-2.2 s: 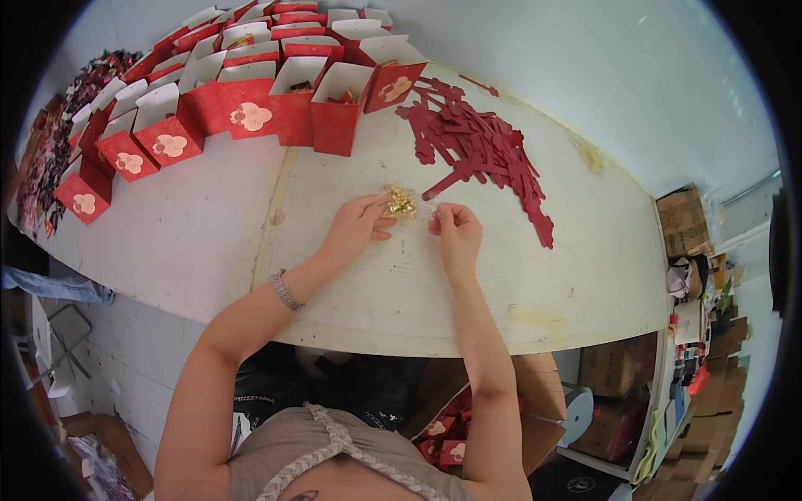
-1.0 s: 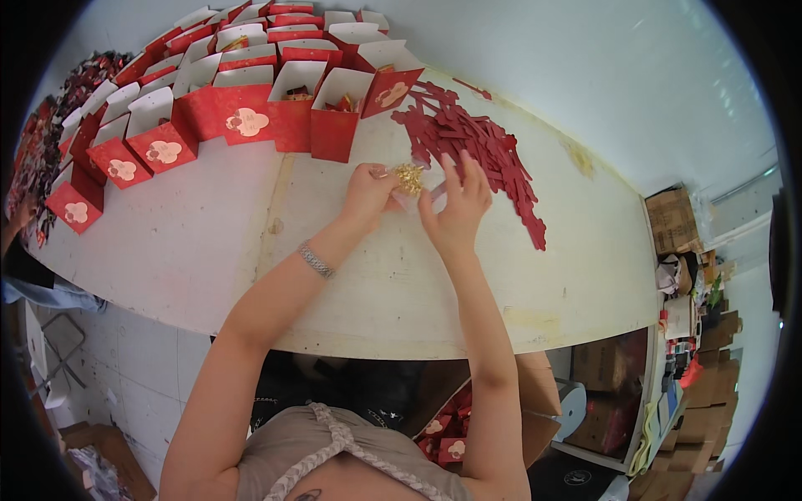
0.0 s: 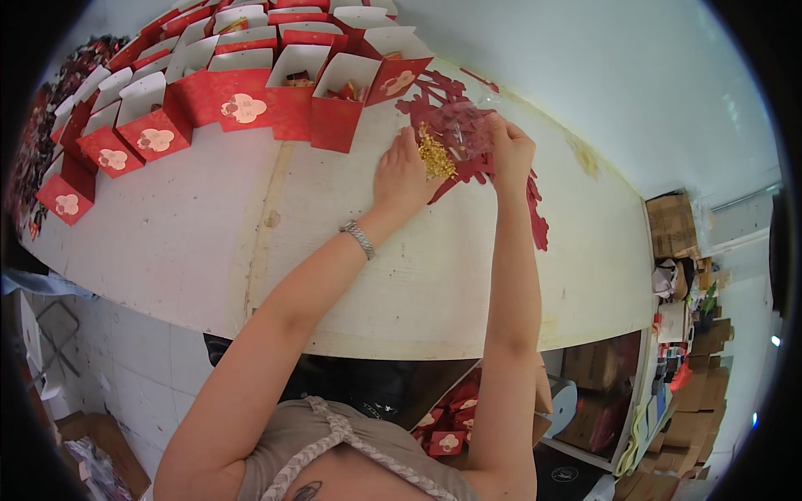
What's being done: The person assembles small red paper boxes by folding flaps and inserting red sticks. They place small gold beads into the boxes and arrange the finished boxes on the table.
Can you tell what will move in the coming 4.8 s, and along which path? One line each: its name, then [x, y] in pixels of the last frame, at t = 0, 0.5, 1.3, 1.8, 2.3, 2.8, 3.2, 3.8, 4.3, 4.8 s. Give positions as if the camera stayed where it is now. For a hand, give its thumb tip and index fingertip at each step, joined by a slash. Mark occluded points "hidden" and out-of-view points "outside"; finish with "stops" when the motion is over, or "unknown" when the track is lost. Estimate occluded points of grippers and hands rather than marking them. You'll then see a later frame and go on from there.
clear plastic bag: [461, 130] [469, 136] [482, 144] [488, 143] [490, 142] [494, 143] [527, 159] [607, 224] hidden hidden
red paper gift box: [342, 104] [342, 104] [342, 104] [342, 104] [342, 104] [342, 104] [342, 104] [333, 94] [337, 238] [340, 296]
left hand: [439, 178]/[408, 128] [436, 134]/[417, 119] [446, 127]/[440, 129] [427, 118]/[423, 117] [440, 128]/[435, 129] [455, 148]/[452, 148] [431, 153]/[433, 146] [325, 119]/[327, 103] [306, 305]/[285, 227] [320, 337]/[286, 296]
right hand: [494, 115]/[485, 122] [505, 129]/[491, 129] [509, 148]/[498, 146] [522, 146]/[510, 144] [523, 145]/[513, 143] [524, 148]/[516, 145] [559, 171]/[550, 167] [547, 173]/[560, 173] [365, 228]/[389, 211] [353, 336]/[387, 313]

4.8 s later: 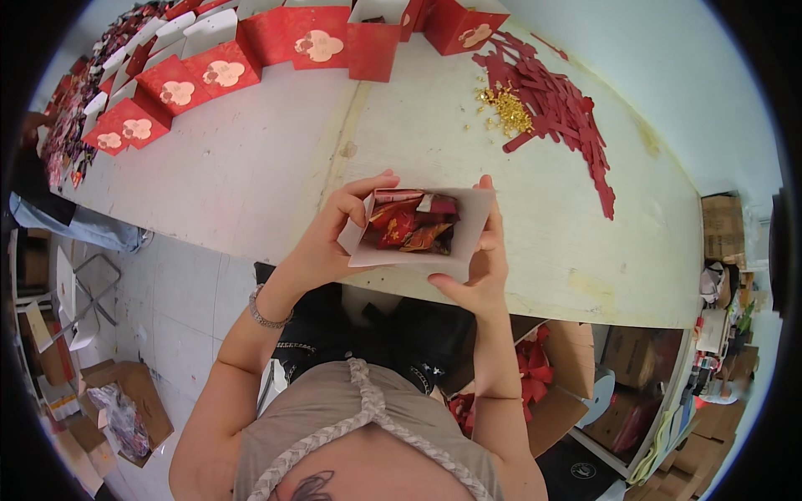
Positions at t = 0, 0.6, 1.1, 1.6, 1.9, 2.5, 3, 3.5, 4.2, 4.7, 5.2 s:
red paper gift box: [419, 228] [412, 245] [411, 241] [403, 236] [397, 247] [404, 247] [432, 189] [414, 187] [426, 196] stops
dark red handle strip: hidden hidden hidden hidden hidden hidden hidden [590, 176] [451, 174] [449, 170] [428, 169]
left hand: [392, 271]/[362, 222] [379, 219]/[375, 216] [393, 199]/[391, 169] [399, 190]/[403, 174] [386, 187]/[398, 188] [383, 196]/[397, 186] [414, 164]/[420, 152] [395, 154]/[400, 149] [430, 195]/[428, 173] [422, 188]/[419, 168] [414, 174]/[413, 173]
right hand: [426, 274]/[466, 250] [441, 236]/[447, 241] [445, 218]/[456, 198] [433, 203]/[437, 175] [437, 204]/[432, 194] [441, 221]/[430, 201] [460, 207]/[445, 184] [603, 165]/[608, 160] [467, 157]/[473, 153] [473, 160]/[488, 155] [488, 138]/[489, 134]

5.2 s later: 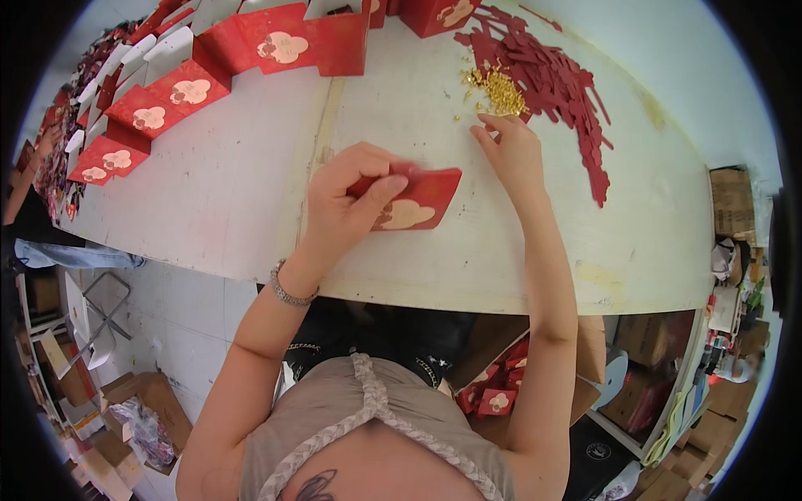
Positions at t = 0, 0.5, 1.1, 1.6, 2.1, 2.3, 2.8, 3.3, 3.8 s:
red paper gift box: [409, 200] [409, 199] [421, 198] [426, 195] [431, 204] [429, 203] [435, 201] [433, 200] [432, 222]
dark red handle strip: [409, 172] [409, 170] [352, 125] [415, 185] [404, 221] [402, 195] [383, 248] [385, 264] [436, 168]
single gold fastener: hidden [416, 232] [403, 183] [412, 196] [434, 217] [428, 214] [428, 223] [430, 220] [415, 212]
left hand: [394, 179]/[392, 179] [389, 174]/[396, 178] [379, 179]/[393, 165] [403, 190]/[406, 182] [417, 205]/[428, 185] [414, 205]/[428, 187] [414, 223]/[423, 209] [420, 220]/[413, 205] [425, 192]/[458, 149]
right hand: [480, 124]/[482, 119] [443, 209]/[441, 202] [409, 203]/[412, 194] [412, 205]/[421, 196] [441, 223]/[442, 218] [437, 219]/[438, 214] [430, 229]/[436, 224] [425, 223]/[436, 215] [420, 221]/[441, 210]

